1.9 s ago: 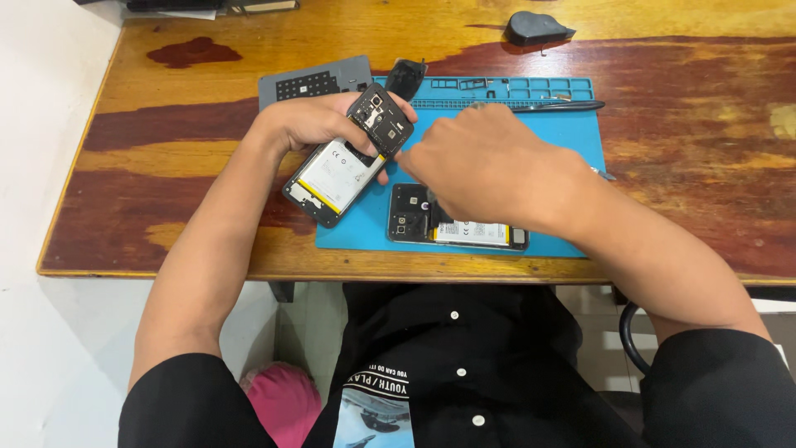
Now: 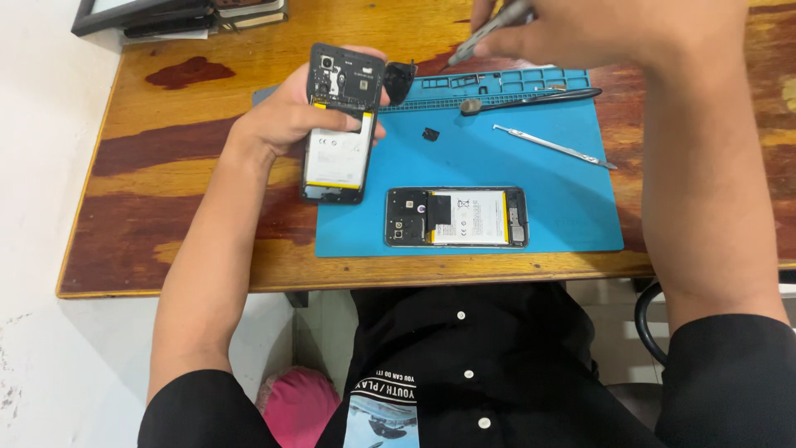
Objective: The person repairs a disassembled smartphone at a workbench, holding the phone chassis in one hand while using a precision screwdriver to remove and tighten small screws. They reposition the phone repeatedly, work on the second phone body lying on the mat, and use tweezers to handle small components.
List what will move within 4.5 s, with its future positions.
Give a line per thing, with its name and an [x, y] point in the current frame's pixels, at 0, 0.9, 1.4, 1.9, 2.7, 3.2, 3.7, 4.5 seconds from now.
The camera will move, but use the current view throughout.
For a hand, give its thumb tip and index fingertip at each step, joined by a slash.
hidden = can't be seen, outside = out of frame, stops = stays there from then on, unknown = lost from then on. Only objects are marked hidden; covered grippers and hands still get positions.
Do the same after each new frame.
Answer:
opened smartphone with exposed battery: [341, 124] [347, 104] [347, 98] stops
silver precision screwdriver: [490, 29] [460, 72] [444, 94] [447, 139] [448, 142] [436, 147] stops
left hand: [354, 131]/[383, 57] [371, 102]/[366, 9] [368, 93]/[364, 4] [365, 84]/[368, 34] [367, 82]/[374, 37] [368, 82]/[373, 38] [363, 81]/[369, 40] [358, 77]/[363, 40]

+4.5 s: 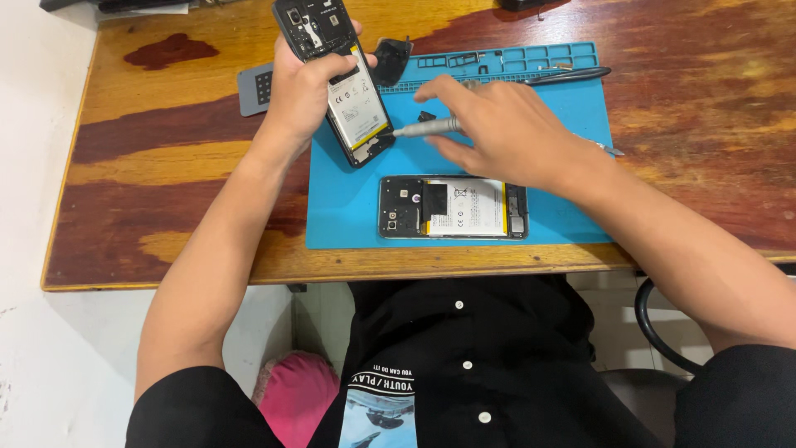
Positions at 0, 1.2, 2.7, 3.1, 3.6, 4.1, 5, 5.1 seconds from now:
right hand: [432, 143]/[421, 94] [423, 141]/[430, 122] [423, 139]/[427, 114] [421, 142]/[427, 119] stops

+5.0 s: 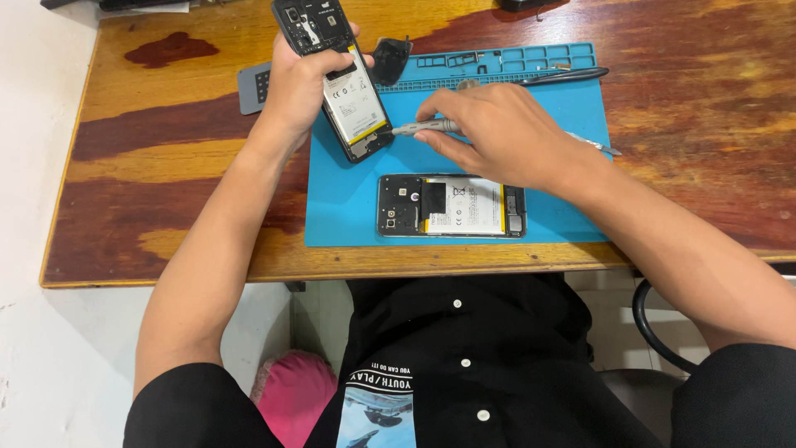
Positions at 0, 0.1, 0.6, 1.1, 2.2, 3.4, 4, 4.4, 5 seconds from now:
opened smartphone with exposed battery: [333, 73] [334, 73] [335, 75] [339, 117] [330, 171] stops
silver precision screwdriver: [434, 124] [434, 124] [473, 146] [470, 152] [473, 123] [470, 129] [468, 132] [468, 134] [437, 125]
left hand: [348, 52]/[349, 13] [348, 52]/[349, 14] [350, 51]/[352, 12] [372, 50]/[381, 58] [413, 176]/[414, 154] [412, 178]/[409, 161] [412, 178]/[408, 160] [412, 176]/[409, 160] [408, 170]/[408, 154]
right hand: [420, 141]/[426, 122] [422, 139]/[430, 119] [462, 154]/[472, 149] [458, 160]/[461, 156] [468, 123]/[477, 116] [462, 134]/[467, 120] [458, 147]/[467, 128] [453, 149]/[461, 128] [426, 150]/[418, 92]

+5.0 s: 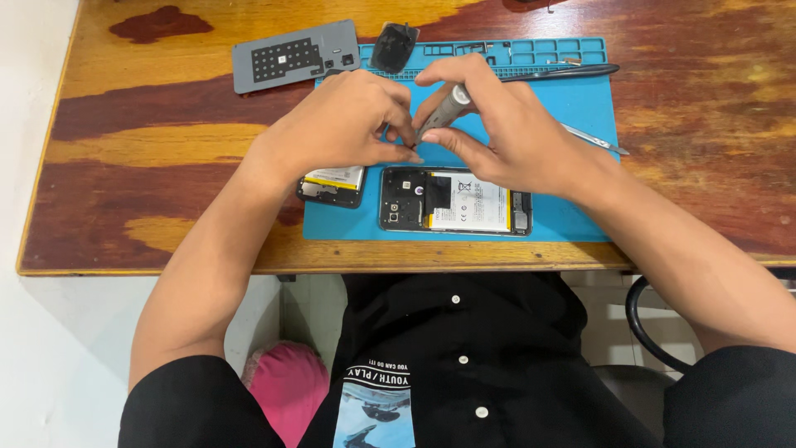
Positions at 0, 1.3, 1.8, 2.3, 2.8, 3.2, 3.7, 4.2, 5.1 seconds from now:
opened smartphone with exposed battery: [337, 165] [337, 165] [337, 165] [337, 165] [337, 165] [337, 165] [337, 165] [334, 142] [370, 50]
silver precision screwdriver: [442, 116] [435, 155] [413, 190] [410, 195] [405, 199] [404, 200] [429, 139] [470, 71] [484, 75]
left hand: [408, 161]/[408, 145] [386, 78]/[375, 87] [383, 71]/[369, 82] [381, 69]/[372, 80] [385, 70]/[373, 78] [380, 66]/[370, 76] [379, 85]/[335, 84] [367, 152]/[300, 115] [378, 47]/[381, 33]
right hand: [429, 142]/[424, 81] [424, 187]/[440, 121] [408, 217]/[411, 165] [404, 223]/[404, 173] [416, 213]/[403, 188] [415, 218]/[399, 191] [430, 158]/[431, 110] [467, 79]/[494, 28] [475, 73]/[524, 63]

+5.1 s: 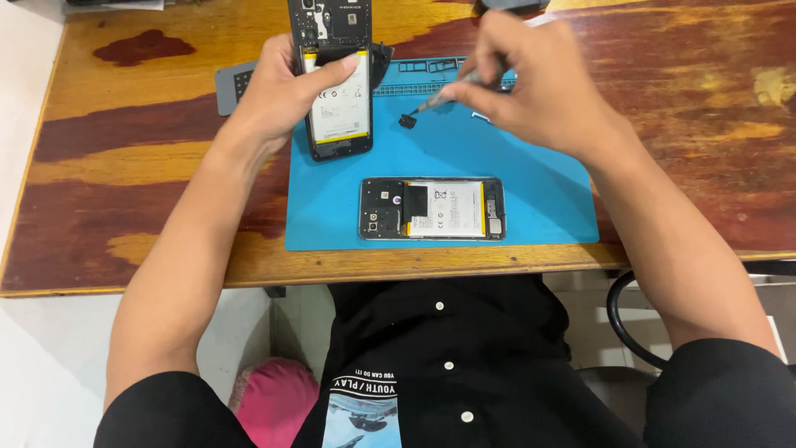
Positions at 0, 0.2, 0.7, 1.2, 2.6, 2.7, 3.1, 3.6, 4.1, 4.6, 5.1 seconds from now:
silver precision screwdriver: [458, 90] [451, 108] [446, 111] [446, 113] [442, 116] [444, 114] [448, 109] [467, 97] [538, 129] stops
left hand: [356, 65]/[360, 52] [356, 56]/[363, 35] [362, 108]/[370, 43] [360, 108]/[368, 44] [357, 129]/[374, 74] [357, 128]/[375, 75] [356, 127]/[374, 74] [358, 130]/[377, 78] stops
right hand: [450, 87]/[494, 78] [443, 113]/[470, 94] [438, 119]/[444, 109] [429, 122]/[438, 113] [426, 139]/[444, 95] [429, 126]/[440, 89] [439, 123]/[445, 99] [469, 109]/[453, 92] [539, 135]/[523, 128] stops

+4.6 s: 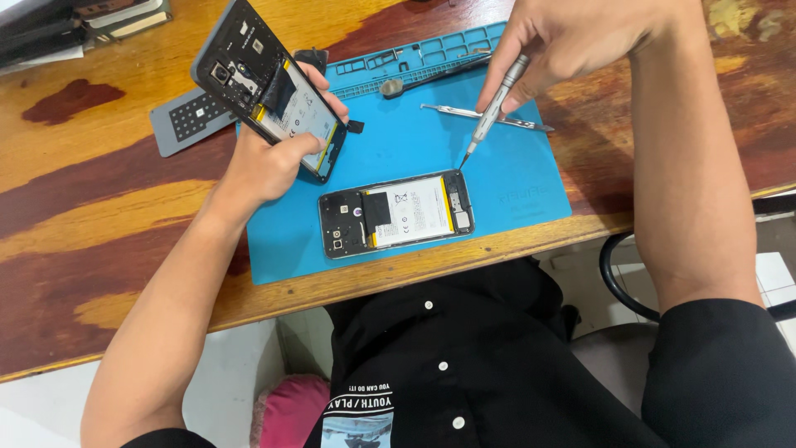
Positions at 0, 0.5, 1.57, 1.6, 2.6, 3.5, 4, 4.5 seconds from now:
opened smartphone with exposed battery: [274, 90] [274, 89] [275, 90] [275, 91] [275, 90] [276, 88] [295, 87] [300, 90]
silver precision screwdriver: [495, 106] [499, 104] [502, 108] [503, 108] [505, 110] [486, 110] [495, 138] [531, 172]
left hand: [311, 142]/[322, 84] [311, 141]/[323, 84] [311, 143]/[324, 84] [311, 143]/[324, 84] [312, 144]/[325, 84] [313, 140]/[324, 82] [329, 139]/[337, 83] [339, 137]/[345, 82]
right hand: [497, 113]/[481, 106] [501, 110]/[485, 104] [506, 119]/[489, 106] [507, 120]/[492, 107] [511, 120]/[493, 110] [488, 134]/[471, 119] [479, 149]/[486, 138] [511, 175]/[516, 158]

